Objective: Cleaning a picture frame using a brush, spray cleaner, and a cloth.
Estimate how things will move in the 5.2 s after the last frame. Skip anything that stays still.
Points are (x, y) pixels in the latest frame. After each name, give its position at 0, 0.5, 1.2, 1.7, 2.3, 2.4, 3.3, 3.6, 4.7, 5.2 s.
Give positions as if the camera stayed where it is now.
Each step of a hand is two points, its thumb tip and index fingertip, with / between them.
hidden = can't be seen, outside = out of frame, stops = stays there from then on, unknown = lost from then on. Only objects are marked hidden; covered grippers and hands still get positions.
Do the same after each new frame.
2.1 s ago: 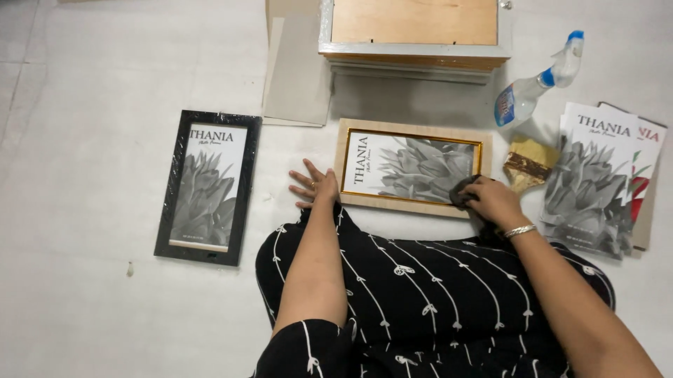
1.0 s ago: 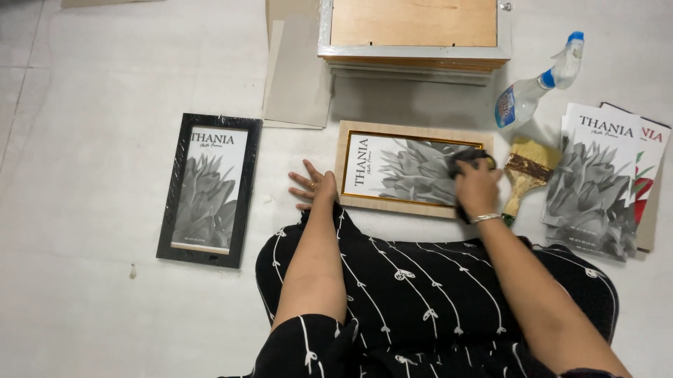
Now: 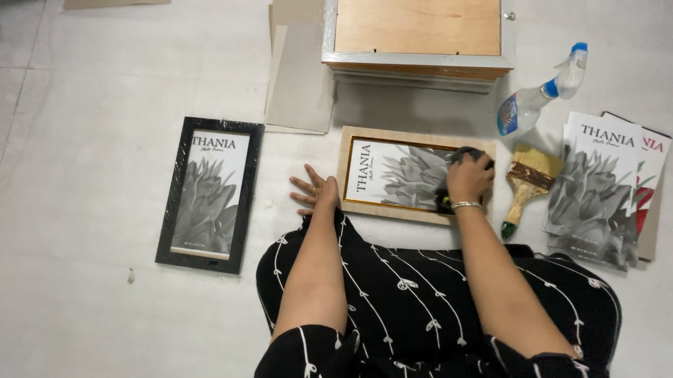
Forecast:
dark cleaning cloth: (463, 165) (365, 153) (459, 165) (366, 158) (434, 176) (404, 170) (466, 192) (396, 177) (388, 189) (422, 196)
right hand: (456, 165)/(465, 159) (353, 158)/(363, 148) (447, 166)/(460, 155) (360, 171)/(359, 154) (427, 188)/(426, 170) (397, 183)/(397, 165) (466, 208)/(455, 193) (395, 192)/(386, 177) (394, 203)/(383, 192) (425, 208)/(417, 198)

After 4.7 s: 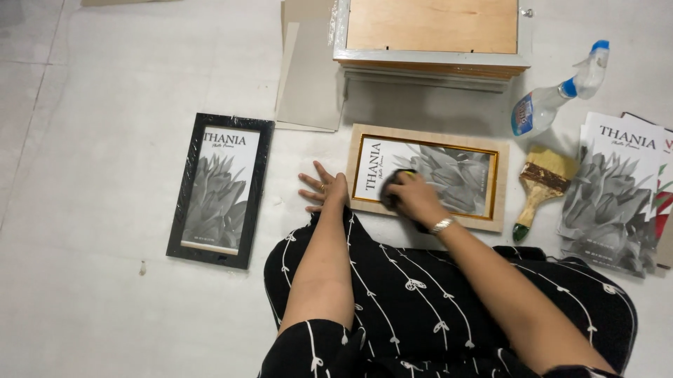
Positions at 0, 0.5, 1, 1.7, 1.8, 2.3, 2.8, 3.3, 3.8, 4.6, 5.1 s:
dark cleaning cloth: (395, 189) (430, 197) (482, 170) (449, 167) (446, 161) (411, 176) (381, 198) (384, 166) (374, 157) (370, 180) (391, 155)
right hand: (401, 203)/(390, 192) (433, 209)/(425, 198) (478, 174)/(480, 160) (452, 178)/(440, 163) (446, 169)/(441, 152) (411, 182)/(404, 173) (386, 210)/(376, 198) (383, 174)/(375, 162) (374, 163)/(367, 153) (368, 189)/(363, 177) (389, 158)/(387, 146)

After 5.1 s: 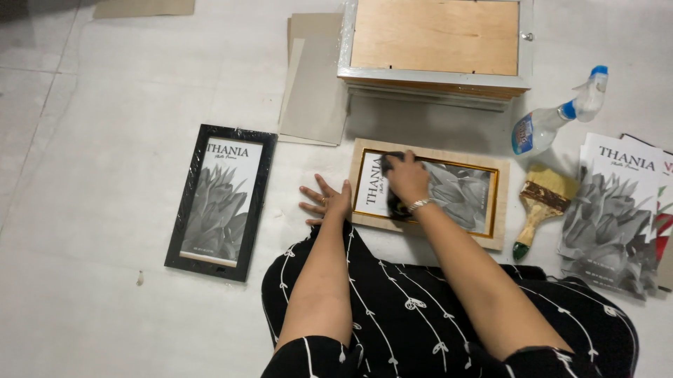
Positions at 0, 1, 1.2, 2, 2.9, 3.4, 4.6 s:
dark cleaning cloth: (393, 169) (369, 180) (406, 191) (378, 191) (436, 212) (397, 207) (422, 216)
right hand: (391, 172)/(389, 159) (361, 187)/(368, 172) (403, 196)/(403, 178) (374, 197)/(371, 185) (434, 210)/(431, 203) (395, 211)/(393, 201) (423, 223)/(417, 213)

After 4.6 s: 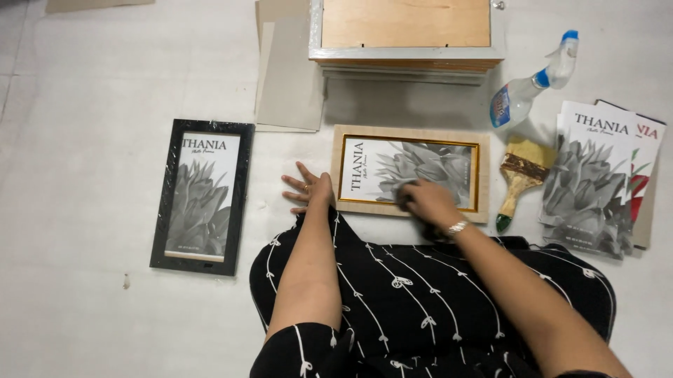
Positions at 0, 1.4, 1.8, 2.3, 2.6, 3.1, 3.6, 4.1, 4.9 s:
dark cleaning cloth: (409, 196) (400, 178) (403, 151) (366, 162) (359, 163) (358, 156) (426, 161) (387, 162) (442, 181)
right hand: (411, 203)/(404, 194) (400, 186)/(391, 173) (402, 153)/(395, 142) (367, 168)/(356, 159) (361, 169)/(351, 160) (358, 161)/(352, 153) (425, 158)/(423, 145) (382, 162)/(385, 146) (439, 187)/(437, 170)

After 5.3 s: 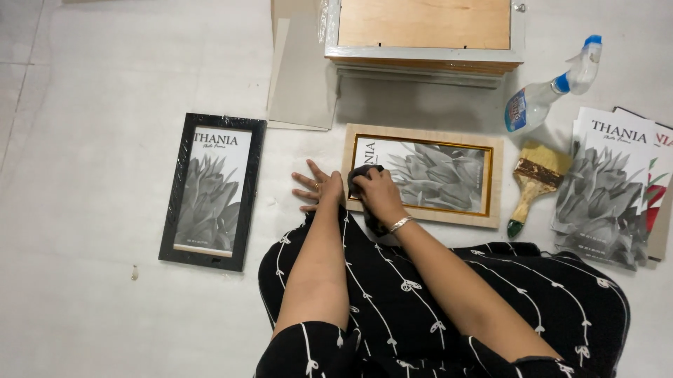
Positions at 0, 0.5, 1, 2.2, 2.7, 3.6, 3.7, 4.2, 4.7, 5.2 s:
dark cleaning cloth: (364, 181) (472, 200) (362, 187) (416, 176) (410, 167) (459, 159) (433, 156) (363, 151) (379, 152) (474, 176)
left hand: (334, 176)/(307, 163) (335, 176)/(308, 162) (334, 175)/(307, 162) (334, 176)/(308, 162) (334, 175)/(307, 162) (334, 175)/(307, 162) (334, 175)/(307, 162) (331, 173)/(305, 161) (386, 175)/(373, 149) (474, 198)/(480, 172)
right hand: (364, 193)/(355, 183) (477, 206)/(469, 198) (364, 198)/(357, 189) (411, 182)/(407, 167) (400, 175)/(405, 159) (453, 161)/(463, 148) (426, 161)/(434, 147) (350, 153)/(360, 135) (471, 224)/(473, 207) (496, 202)/(495, 197)

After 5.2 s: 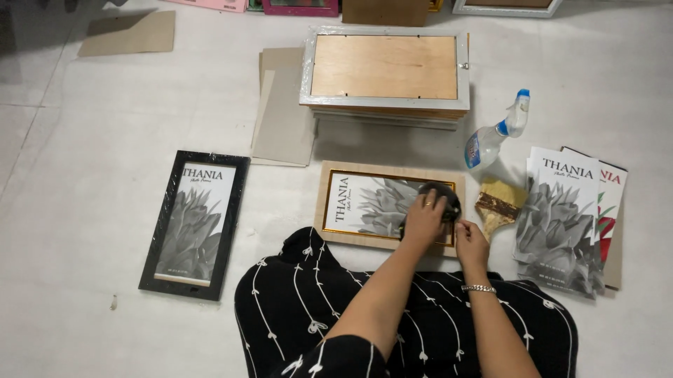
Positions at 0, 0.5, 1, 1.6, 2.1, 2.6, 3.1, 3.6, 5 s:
dark cleaning cloth: (439, 202) (350, 181) (427, 194) (344, 186) (413, 211) (377, 193) (394, 208) (401, 219) (433, 219)
left hand: (441, 222)/(443, 197) (353, 201)/(349, 177) (440, 216)/(434, 187) (339, 194)/(343, 185) (417, 215)/(420, 206) (372, 202)/(383, 190) (397, 212)/(400, 201) (399, 218)/(404, 216) (439, 236)/(445, 216)

